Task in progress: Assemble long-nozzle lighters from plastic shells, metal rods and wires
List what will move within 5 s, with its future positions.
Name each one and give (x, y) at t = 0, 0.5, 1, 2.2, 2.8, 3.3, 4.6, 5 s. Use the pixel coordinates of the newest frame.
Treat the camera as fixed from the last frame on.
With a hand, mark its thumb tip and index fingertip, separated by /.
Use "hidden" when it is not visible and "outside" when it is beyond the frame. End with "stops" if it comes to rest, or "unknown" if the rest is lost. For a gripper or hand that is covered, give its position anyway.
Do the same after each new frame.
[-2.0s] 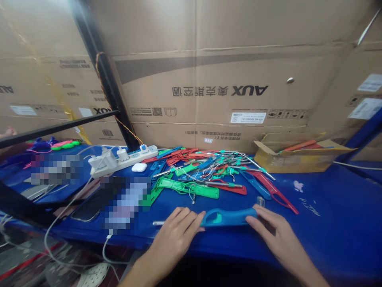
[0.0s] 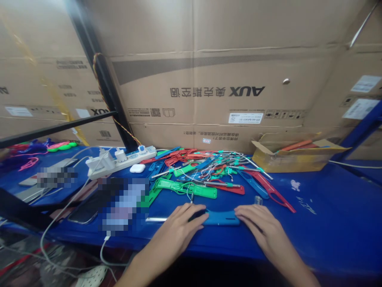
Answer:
purple-handled screwdriver: hidden hidden hidden (280, 218) (271, 215) (270, 209) stops
left hand: (199, 226)/(211, 218) (200, 226)/(211, 218) (199, 227)/(211, 219) (233, 223)/(237, 223) (231, 218)/(236, 217) (235, 215)/(238, 216) (239, 222)/(238, 222) (236, 220)/(232, 217)
right hand: (242, 216)/(233, 217) (254, 216)/(241, 208) (267, 227)/(251, 225) (281, 217)/(286, 217) (272, 218)/(275, 213) (270, 209)/(273, 206) (269, 213)/(272, 208) (269, 212)/(272, 208)

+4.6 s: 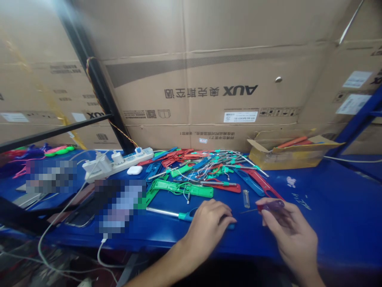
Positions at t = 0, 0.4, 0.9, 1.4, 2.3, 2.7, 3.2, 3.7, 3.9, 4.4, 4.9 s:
purple-handled screwdriver: (263, 206) (263, 207) (263, 207) (262, 209) (262, 209) (261, 209) (261, 208) (264, 207) (255, 197) (247, 201) (245, 199)
left hand: (235, 220)/(234, 220) (233, 218)/(228, 215) (231, 212)/(230, 215) (228, 212)/(237, 212) (226, 214)/(233, 216) (227, 216)/(233, 216) (226, 219)/(234, 217) (220, 215)/(227, 212) (207, 218)/(212, 207) (205, 222)/(210, 212) (205, 223)/(209, 213)
right hand: (263, 210)/(266, 206) (263, 210)/(267, 206) (263, 209)/(266, 205) (262, 211)/(264, 206) (261, 211)/(262, 206) (262, 212)/(264, 206) (263, 211)/(264, 206) (262, 211)/(269, 199) (253, 204)/(266, 184) (245, 208)/(257, 190) (243, 206)/(253, 188)

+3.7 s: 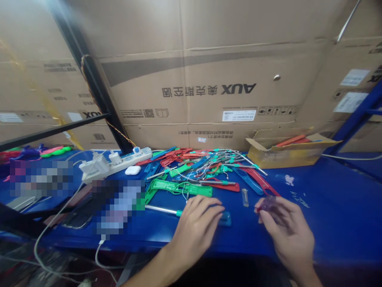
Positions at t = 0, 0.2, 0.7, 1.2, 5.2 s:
purple-handled screwdriver: (263, 206) (254, 196) (246, 200) (244, 199) (239, 196)
left hand: (219, 215)/(226, 211) (206, 217)/(211, 207) (204, 222)/(209, 212) (204, 223)/(208, 212) unknown
right hand: (261, 210)/(268, 198) (252, 204)/(265, 184) (244, 207)/(256, 190) (242, 206)/(252, 187) (237, 198)/(235, 187)

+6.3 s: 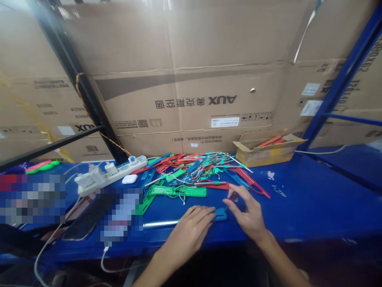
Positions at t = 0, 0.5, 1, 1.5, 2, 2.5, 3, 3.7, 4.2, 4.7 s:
right hand: (227, 199)/(229, 184) (231, 196)/(227, 184) (235, 196)/(229, 184) stops

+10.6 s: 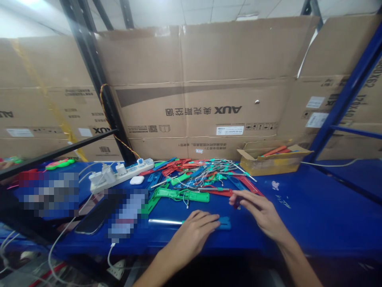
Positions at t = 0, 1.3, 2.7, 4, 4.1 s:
blue long-nozzle lighter: (195, 223) (197, 222) (233, 190) (232, 189) (244, 189)
purple-handled screwdriver: (234, 202) (227, 206) (220, 211) stops
left hand: (214, 231)/(224, 227) (212, 232)/(223, 228) (212, 235)/(219, 235) stops
right hand: (240, 202)/(231, 194) (226, 202)/(231, 201) (229, 202)/(228, 200) (234, 197)/(238, 208) (238, 196)/(239, 207)

